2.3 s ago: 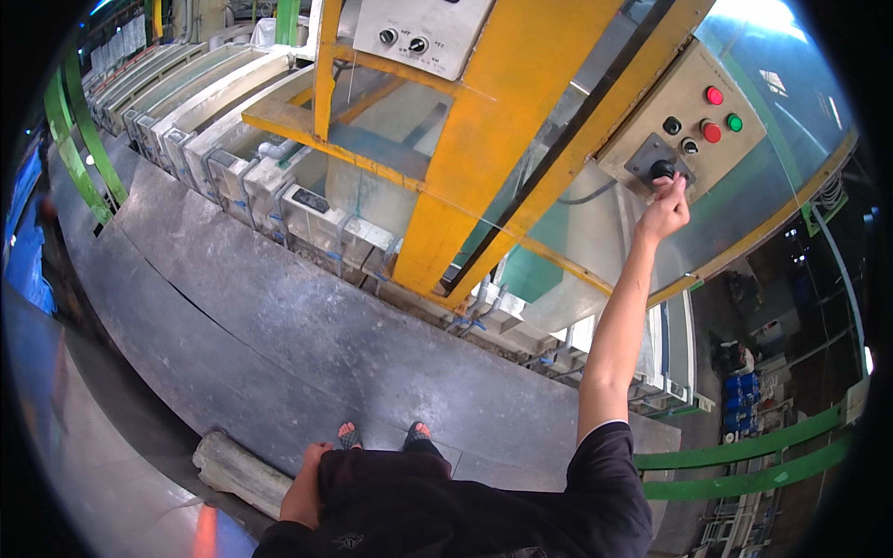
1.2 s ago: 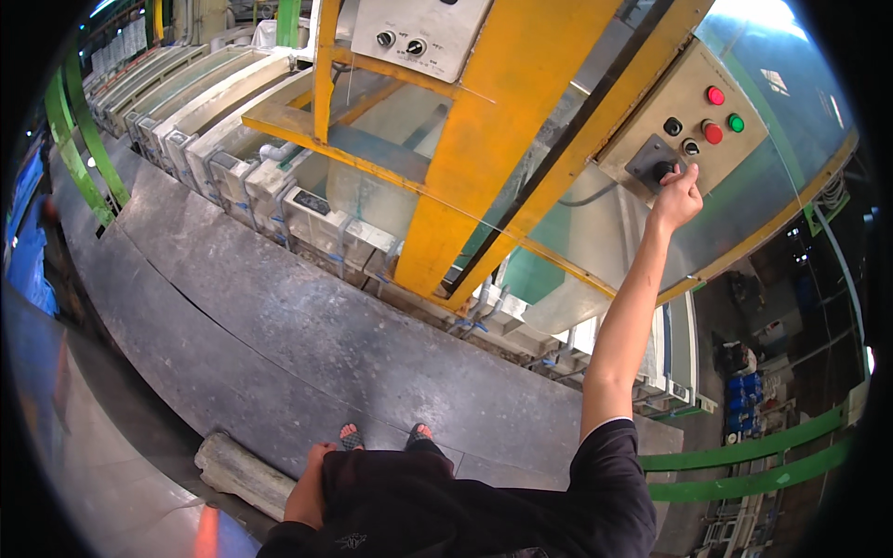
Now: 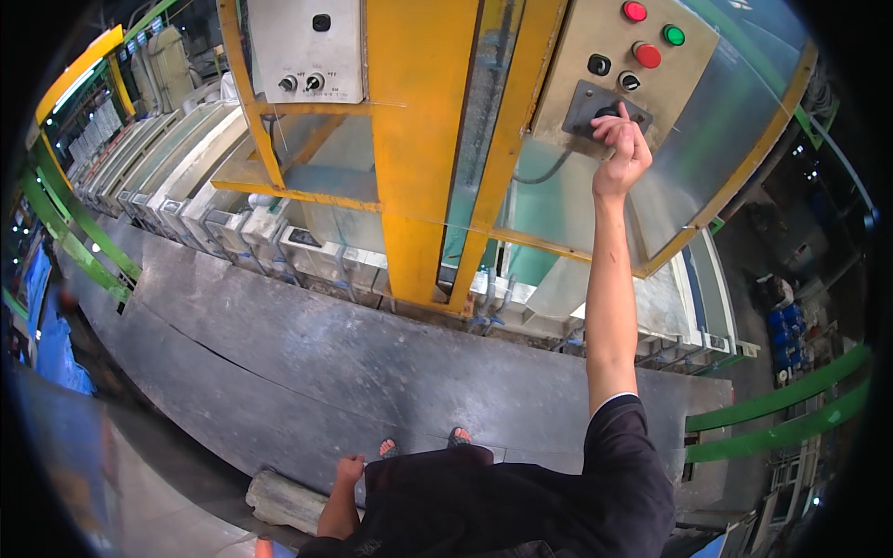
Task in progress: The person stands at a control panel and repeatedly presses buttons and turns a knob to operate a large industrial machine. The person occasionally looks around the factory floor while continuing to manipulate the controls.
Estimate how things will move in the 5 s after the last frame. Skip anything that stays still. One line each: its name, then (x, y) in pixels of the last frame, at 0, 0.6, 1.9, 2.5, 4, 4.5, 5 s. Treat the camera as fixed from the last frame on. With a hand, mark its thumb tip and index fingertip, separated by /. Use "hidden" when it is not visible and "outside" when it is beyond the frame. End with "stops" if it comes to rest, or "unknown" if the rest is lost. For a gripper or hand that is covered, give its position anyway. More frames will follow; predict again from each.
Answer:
black joystick lever: (614, 123) (586, 127) (480, 96) (374, 71) (173, 102) (154, 106) (133, 115)
left hand: (363, 457)/(358, 460) (403, 465)/(395, 468) (366, 478)/(366, 481) (344, 499)/(349, 506) (229, 414)/(233, 418) (200, 437)/(204, 442) (192, 421)/(195, 426)
right hand: (623, 123)/(610, 138) (569, 101)/(576, 124) (460, 74)/(474, 97) (360, 54)/(371, 70) (168, 92)/(173, 102) (148, 102)/(154, 108) (131, 108)/(132, 116)

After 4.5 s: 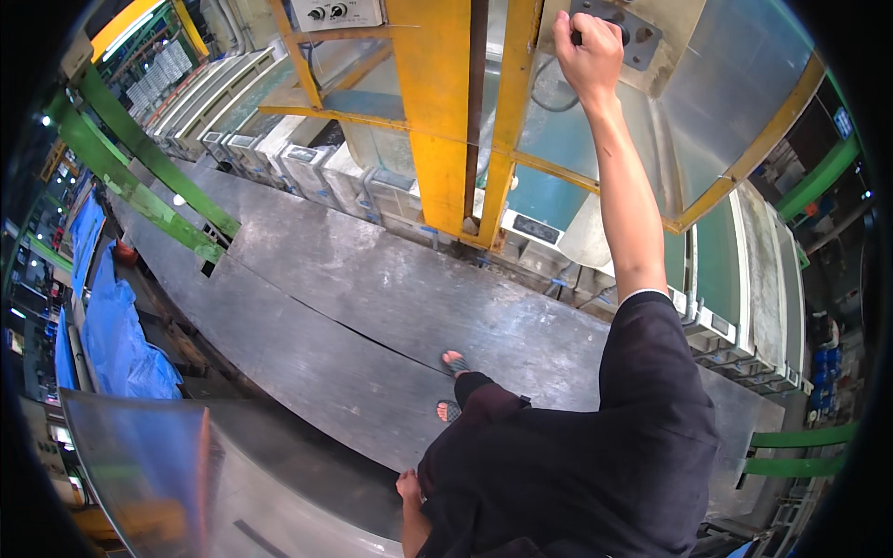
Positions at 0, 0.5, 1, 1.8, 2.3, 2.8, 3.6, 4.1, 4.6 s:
black joystick lever: (583, 36) (462, 7) (364, 4) (292, 11) (248, 26) (224, 35) (192, 50) stops
left hand: (412, 470)/(412, 472) (391, 450)/(389, 452) (333, 397)/(334, 403) (270, 360)/(275, 364) (256, 382)/(261, 385) (237, 345)/(240, 351) (224, 313)/(227, 318) (196, 310)/(199, 314) (194, 308)/(195, 312)
right hand: (557, 14)/(573, 36) outside/(458, 7) outside/(359, 5) (280, 8)/(292, 12) (240, 24)/(249, 26) (216, 34)/(225, 36) (187, 49)/(194, 52) (195, 45)/(200, 44) (194, 49)/(200, 43)

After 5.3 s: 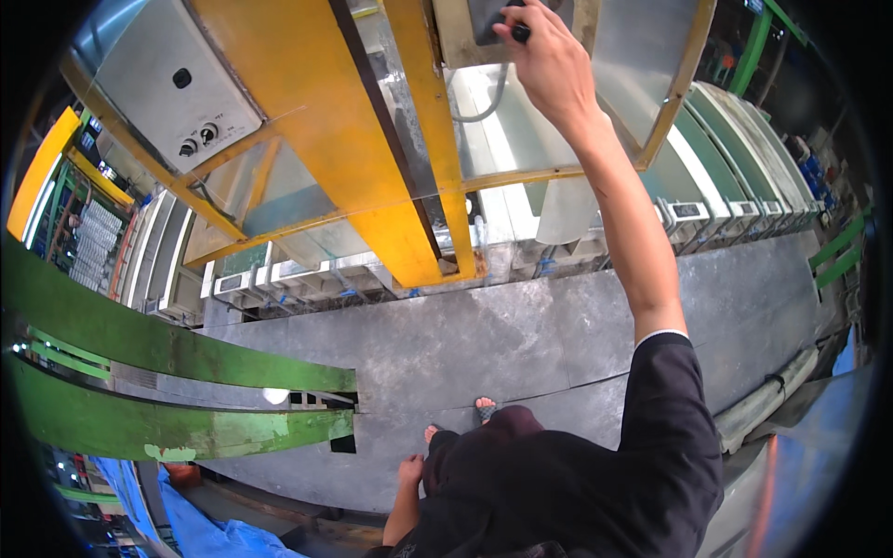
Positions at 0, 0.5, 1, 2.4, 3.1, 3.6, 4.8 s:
black joystick lever: (518, 27) (501, 28) (518, 22) (512, 33) (520, 51) (525, 29) (523, 47)
left hand: (421, 455)/(416, 456) (428, 444)/(425, 446) stops
right hand: (509, 21)/(522, 19) (508, 24)/(514, 17) (508, 21)/(507, 18) (530, 38)/(511, 39) (506, 66)/(513, 35) (518, 22)/(516, 21) (528, 49)/(516, 38)

